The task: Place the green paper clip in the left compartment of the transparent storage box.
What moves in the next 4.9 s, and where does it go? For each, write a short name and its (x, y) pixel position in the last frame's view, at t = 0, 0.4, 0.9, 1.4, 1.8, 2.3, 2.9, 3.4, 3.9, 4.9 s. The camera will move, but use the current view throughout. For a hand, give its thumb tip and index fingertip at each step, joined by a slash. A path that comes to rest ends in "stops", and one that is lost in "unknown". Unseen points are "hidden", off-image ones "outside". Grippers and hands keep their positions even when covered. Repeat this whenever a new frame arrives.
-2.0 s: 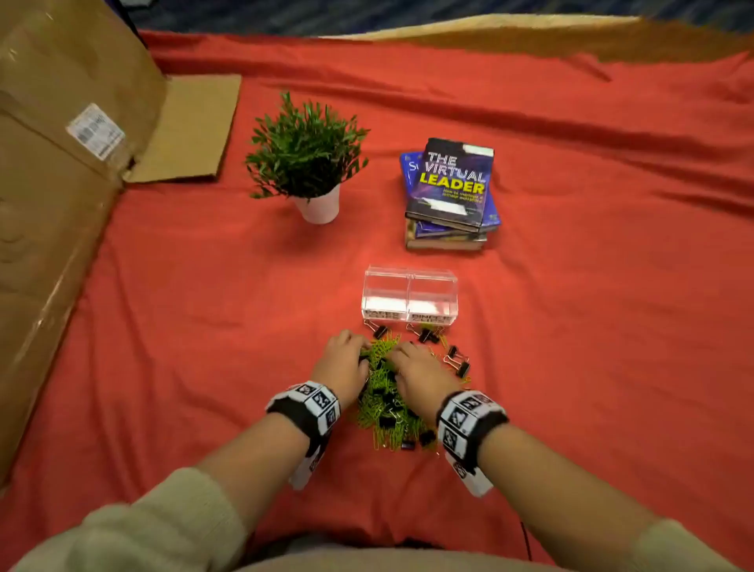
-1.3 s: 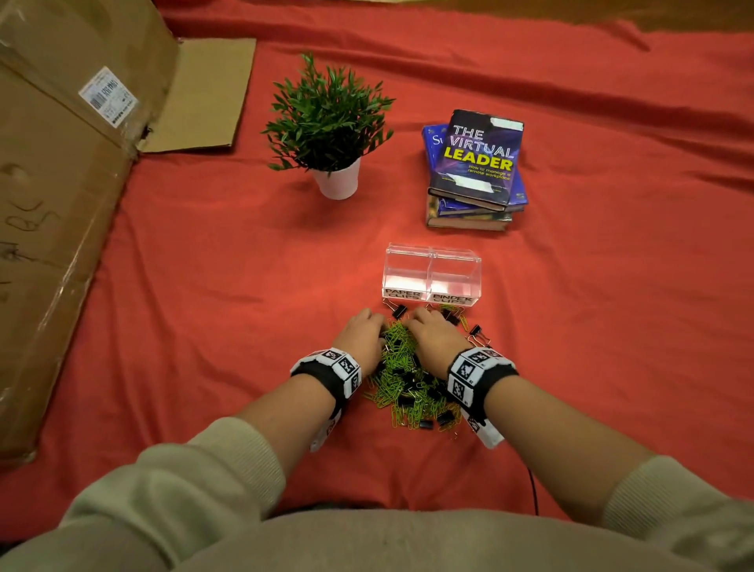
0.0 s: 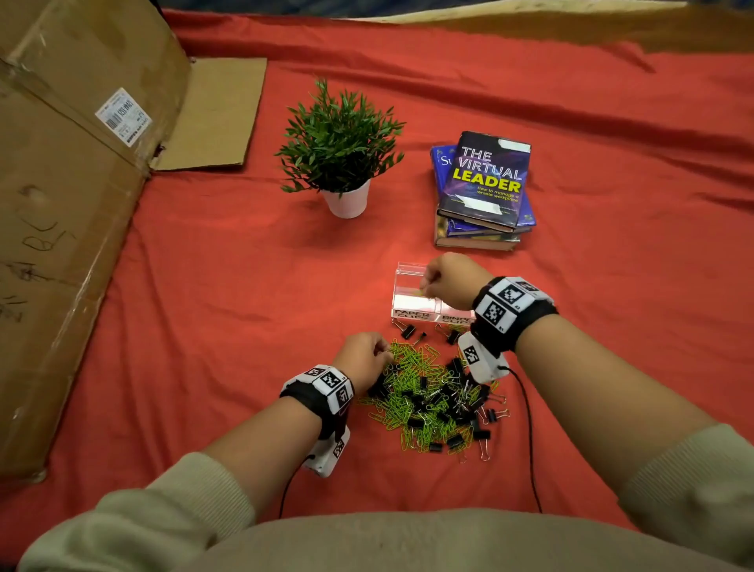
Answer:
green paper clips: (388, 351) (406, 293) (412, 302) hidden hidden hidden hidden hidden hidden hidden
green paper clips: hidden hidden hidden hidden hidden hidden (409, 321) (418, 299) hidden hidden
green paper clips: hidden hidden hidden hidden hidden hidden hidden (425, 326) (421, 297) hidden
left hand: (390, 352)/(387, 352) (402, 291)/(401, 294) (408, 312)/(408, 313) (408, 354)/(398, 331) (408, 356)/(405, 341) (394, 360)/(403, 357) (397, 322)/(403, 324) (405, 299)/(415, 298) (404, 358)/(393, 355) (394, 343)/(394, 343)
right hand: (426, 289)/(426, 291) (435, 293)/(430, 294) (463, 349)/(458, 343) (458, 340)/(458, 336) (450, 350)/(455, 348) (432, 291)/(433, 290) (420, 365)/(423, 361) (429, 329)/(434, 335) (423, 305)/(422, 294) (412, 378)/(412, 374)

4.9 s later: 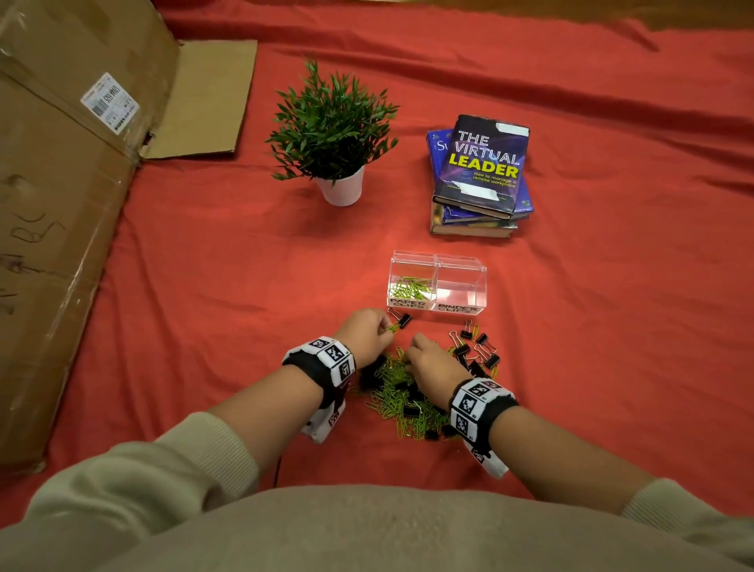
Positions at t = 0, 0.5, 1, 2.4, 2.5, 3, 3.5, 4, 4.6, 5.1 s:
green paper clips: (392, 328) (418, 268) hidden hidden hidden hidden hidden hidden hidden hidden
green paper clips: hidden (429, 295) (419, 278) hidden hidden hidden hidden hidden hidden hidden
green paper clips: hidden hidden hidden hidden hidden hidden (391, 332) (415, 276) hidden hidden
black binder clip: hidden hidden hidden hidden hidden hidden hidden hidden (363, 372) (377, 346)
left hand: (389, 332)/(389, 332) (411, 268)/(412, 269) (392, 303)/(395, 305) (390, 367)/(381, 348) (384, 366)/(380, 351) (386, 363)/(381, 362) (388, 335)/(389, 337) (411, 276)/(412, 276) (370, 386)/(369, 362) (376, 343)/(374, 334)
right hand: (407, 367)/(408, 362) (432, 302)/(433, 307) (418, 280)/(422, 275) (405, 377)/(405, 364) (405, 375)/(408, 367) (418, 304)/(419, 304) (428, 289)/(425, 293) (438, 336)/(436, 329) (394, 379)/(403, 359) (408, 379)/(407, 370)

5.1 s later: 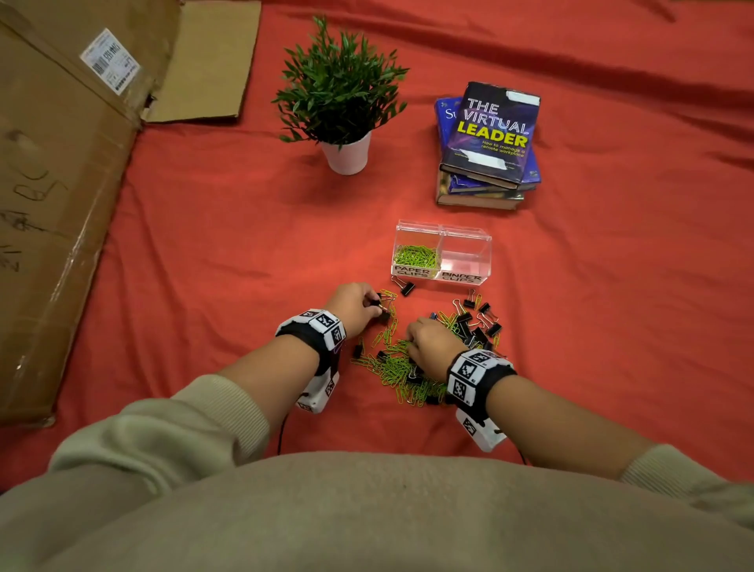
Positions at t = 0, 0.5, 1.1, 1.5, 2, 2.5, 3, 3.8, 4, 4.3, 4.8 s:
black binder clip: (381, 313) (378, 311) (359, 304) stops
black binder clip: hidden hidden (370, 332) (371, 327) (363, 319) hidden hidden (347, 314) stops
green paper clips: hidden hidden hidden hidden hidden hidden hidden hidden hidden (393, 342) (417, 260)
left hand: (380, 309)/(377, 301) (381, 318)/(381, 307) (357, 306)/(363, 302) (371, 332)/(373, 319) (358, 317)/(358, 312) (361, 323)/(355, 318) (358, 326)/(362, 318) (355, 334)/(353, 324) (346, 331)/(354, 325) (349, 343)/(351, 344) (364, 325)/(362, 316)
right hand: (410, 344)/(410, 337) (424, 266)/(423, 267) (399, 314)/(387, 309) (405, 336)/(407, 331) (410, 308)/(402, 313) (375, 310)/(384, 301) (397, 323)/(397, 313) (391, 348)/(382, 342) (396, 349)/(391, 344) (400, 345)/(392, 342) (419, 270)/(419, 265)

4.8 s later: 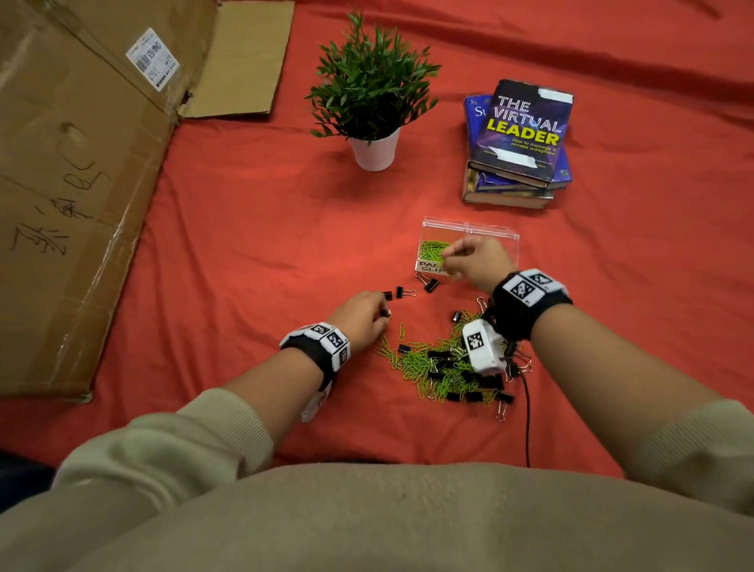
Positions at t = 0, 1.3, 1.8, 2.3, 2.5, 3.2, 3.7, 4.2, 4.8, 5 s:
black binder clip: hidden (432, 318) (455, 299) stops
green paper clips: hidden hidden hidden (416, 349) (430, 312) (450, 246) hidden hidden hidden hidden
green paper clips: hidden hidden hidden hidden hidden (419, 295) (452, 248) hidden hidden hidden
left hand: (387, 319)/(385, 310) (385, 338)/(384, 337) (387, 343)/(391, 340) (389, 349)/(391, 343) (394, 354)/(394, 343) (418, 297)/(416, 299) (442, 250)/(444, 243) (415, 365)/(406, 344) (407, 348)/(410, 347) (406, 350)/(409, 345)
right hand: (444, 266)/(445, 261) (438, 320)/(435, 317) (410, 374)/(411, 342) (420, 352)/(416, 346) (427, 319)/(428, 315) (457, 251)/(449, 235) (449, 321)/(439, 319) (452, 359)/(448, 347) (444, 370)/(447, 359) (456, 395)/(451, 378)

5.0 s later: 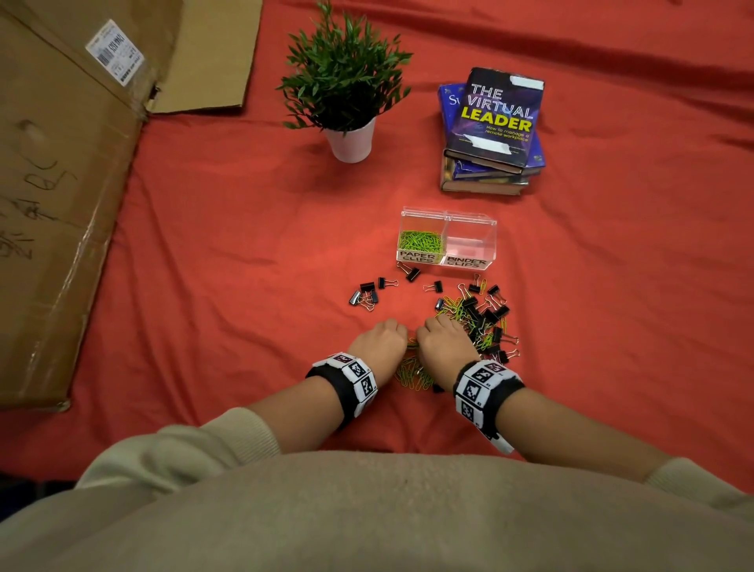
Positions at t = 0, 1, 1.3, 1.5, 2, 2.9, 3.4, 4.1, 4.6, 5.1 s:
green paper clips: hidden (409, 287) (431, 224) (433, 233) hidden hidden hidden hidden hidden hidden
left hand: (391, 339)/(393, 335) (394, 287)/(401, 286) (412, 226)/(426, 220) (416, 228)/(427, 223) (406, 326)/(406, 318) (401, 305)/(415, 314) (429, 310)/(422, 304) (397, 311)/(400, 313) (369, 315)/(383, 325) (384, 349)/(378, 347)
right hand: (441, 381)/(436, 364) (430, 225)/(427, 222) (457, 283)/(452, 287) (439, 316)/(453, 298) (444, 319)/(447, 320) (439, 287)/(429, 286) (457, 285)/(461, 292) (435, 317)/(432, 304) (430, 315)/(429, 309) (435, 309)/(432, 312)

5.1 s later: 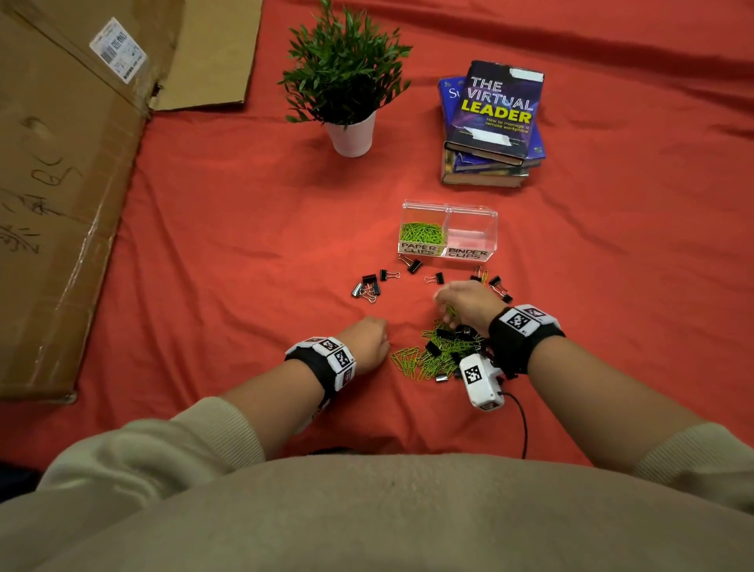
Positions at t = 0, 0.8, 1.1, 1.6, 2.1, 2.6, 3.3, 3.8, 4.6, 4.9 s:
green paper clips: hidden hidden (413, 351) (404, 332) (402, 303) (432, 227) hidden hidden hidden hidden
green paper clips: hidden hidden (424, 357) (429, 330) (417, 216) hidden hidden hidden hidden hidden
green paper clips: hidden hidden hidden hidden (391, 345) (391, 345) (391, 345) (395, 345) (410, 331) (415, 329)
left hand: (386, 340)/(381, 339) (414, 368)/(411, 339) (412, 350)/(406, 333) (399, 337)/(393, 329) (399, 306)/(390, 309) (419, 229)/(418, 224) (385, 334)/(394, 324) (383, 336)/(384, 332) (404, 334)/(402, 330) (400, 345)/(404, 327)
right hand: (437, 300)/(434, 303) (430, 367)/(421, 340) (432, 358)/(429, 343) (425, 317)/(433, 326) (416, 214)/(421, 215) (440, 280)/(432, 282) (423, 339)/(421, 330) (430, 334)/(426, 328) (434, 322)/(439, 329) (428, 329)/(430, 322)

